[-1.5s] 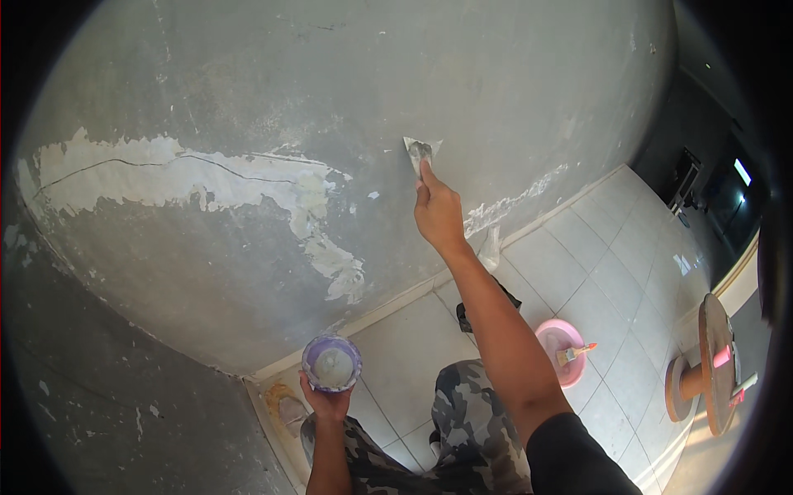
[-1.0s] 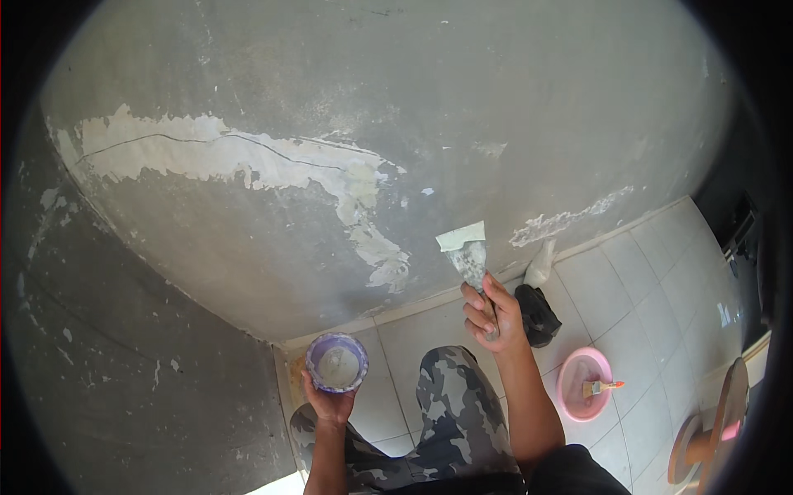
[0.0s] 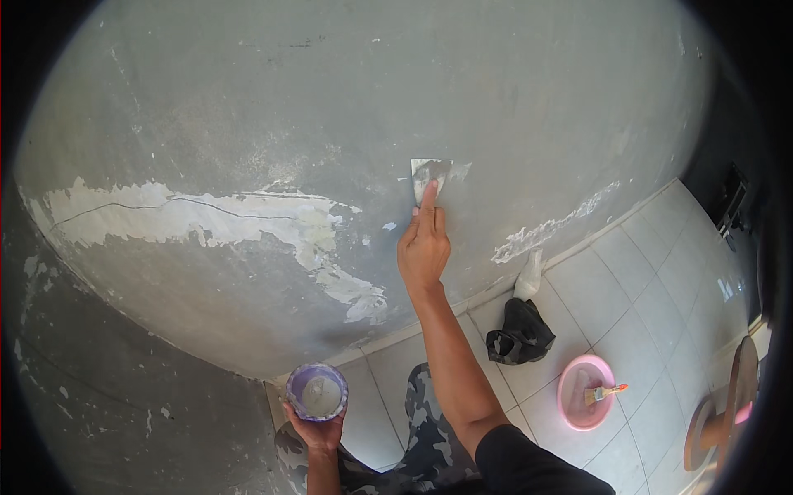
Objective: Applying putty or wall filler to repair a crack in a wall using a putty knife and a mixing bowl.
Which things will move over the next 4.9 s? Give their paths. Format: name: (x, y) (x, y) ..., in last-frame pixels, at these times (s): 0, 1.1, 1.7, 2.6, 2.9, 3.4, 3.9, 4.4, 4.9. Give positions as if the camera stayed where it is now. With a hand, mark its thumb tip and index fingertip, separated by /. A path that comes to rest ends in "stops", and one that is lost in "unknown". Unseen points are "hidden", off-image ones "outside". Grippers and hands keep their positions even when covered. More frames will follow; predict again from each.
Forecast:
metal putty knife: (429, 184) (428, 223) (418, 200) (424, 192) (407, 209) (412, 212) (384, 239) (407, 220) (396, 208)
right hand: (420, 214)/(437, 184) (429, 252)/(430, 222) (415, 237)/(422, 200) (419, 230)/(423, 194) (406, 246)/(412, 209) (410, 250)/(416, 212) (384, 267)/(396, 232) (409, 250)/(412, 219) (400, 246)/(399, 210)

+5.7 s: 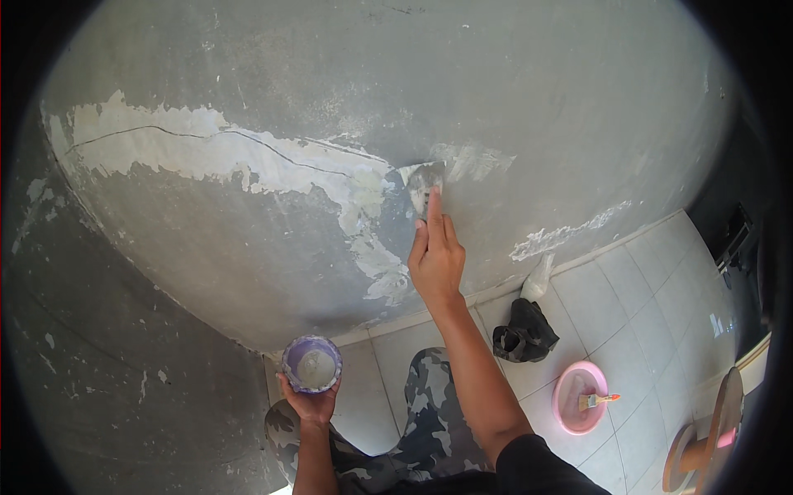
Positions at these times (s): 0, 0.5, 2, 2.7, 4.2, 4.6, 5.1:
metal putty knife: (426, 191) (427, 202) (461, 195) (361, 361) (403, 336) (508, 232) (495, 203)
purple bowl of putty: (312, 364) (313, 365) (318, 362) (338, 356) (339, 361) (334, 364) (330, 368)
left hand: (277, 374)/(301, 352) (277, 375)/(302, 353) (283, 369)/(308, 351) (298, 363)/(333, 345) (301, 365)/(332, 346) (298, 366)/(324, 349) (294, 367)/(319, 353)
right hand: (421, 226)/(434, 191) (420, 236)/(433, 200) (453, 231)/(466, 197) (384, 372)/(369, 360) (423, 346)/(403, 344) (495, 248)/(501, 235) (472, 215)/(489, 206)

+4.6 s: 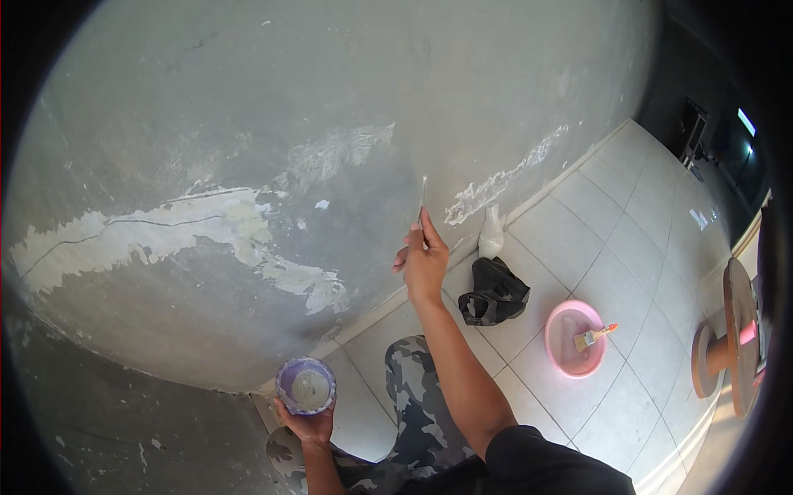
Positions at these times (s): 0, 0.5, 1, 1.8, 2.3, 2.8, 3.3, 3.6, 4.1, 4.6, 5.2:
metal putty knife: (421, 203) (400, 177) (419, 174) (404, 172) (422, 169) (414, 159) (371, 184) (405, 165) (397, 138) (411, 148) (407, 166)
right hand: (411, 225)/(417, 208) (380, 198)/(395, 183) (414, 194)/(415, 180) (380, 195)/(391, 179) (416, 188)/(419, 175) (401, 185)/(404, 172) (369, 207)/(375, 191) (399, 188)/(400, 173) (383, 167)/(391, 152) (400, 179)/(407, 159) (399, 190)/(401, 171)

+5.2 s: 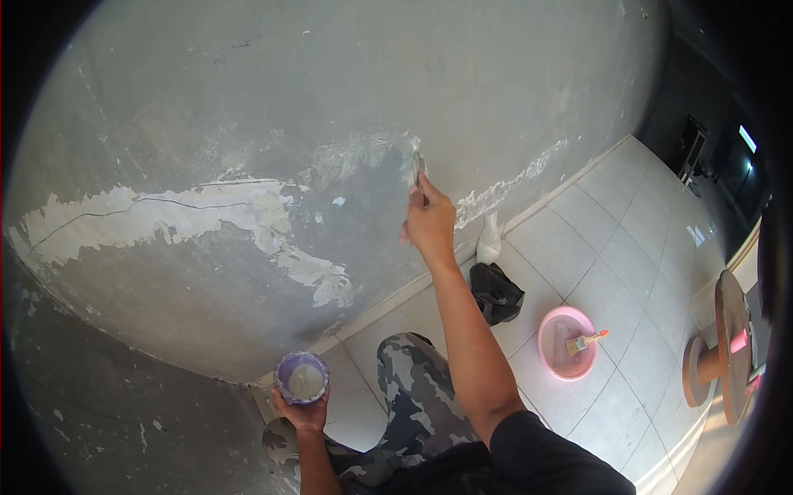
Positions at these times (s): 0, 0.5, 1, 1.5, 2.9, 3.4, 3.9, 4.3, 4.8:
metal putty knife: (418, 171) (365, 182) (378, 188) (398, 145) (409, 151) (374, 163) (397, 159) (401, 144) (417, 140)
right hand: (409, 192)/(411, 176) (366, 202)/(379, 184) (389, 205)/(390, 190) (375, 167)/(393, 152) (391, 185)/(413, 160) (366, 199)/(388, 171) (398, 187)/(400, 167) (380, 173)/(398, 154) (412, 174)/(420, 152)

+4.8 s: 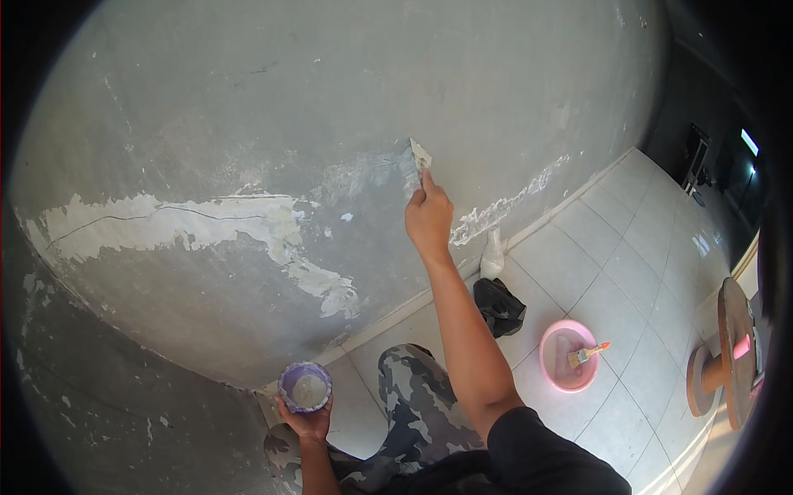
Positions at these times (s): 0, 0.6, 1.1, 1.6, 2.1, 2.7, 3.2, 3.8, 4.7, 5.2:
metal putty knife: (421, 161) (413, 178) (405, 200) (406, 217) (408, 232) (427, 237) (464, 241) (445, 206) (448, 198) (441, 217)
purple bowl of putty: (305, 387) (304, 387) (296, 392) (297, 391) (296, 388) (296, 384) (294, 372) (329, 398) stops
right hand: (416, 193)/(424, 173) (415, 206)/(413, 189) (415, 223)/(414, 202) (413, 244)/(411, 221) (411, 253)/(412, 231) (428, 254)/(427, 240) (468, 249)/(459, 244) (468, 203)/(446, 199) (472, 200)/(452, 191) (454, 234)/(447, 217)

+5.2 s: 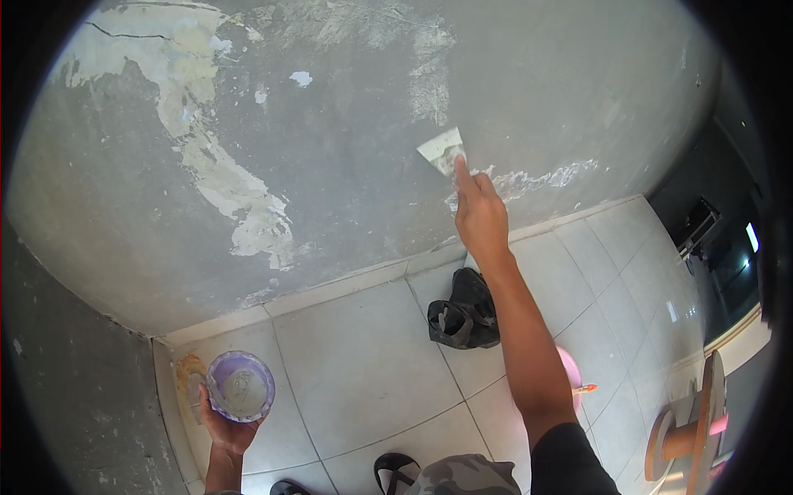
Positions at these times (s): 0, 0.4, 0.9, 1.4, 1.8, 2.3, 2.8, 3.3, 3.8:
metal putty knife: (450, 158) (448, 141) (477, 141) (459, 110) (465, 134) (467, 151) (432, 170) (452, 150) (433, 139)
right hand: (463, 188)/(460, 159) (472, 160)/(457, 132) (509, 160)/(485, 133) (468, 147)/(461, 117) (474, 174)/(466, 142) (456, 184)/(471, 153) (424, 197)/(442, 166) (443, 180)/(454, 149) (422, 178)/(437, 143)

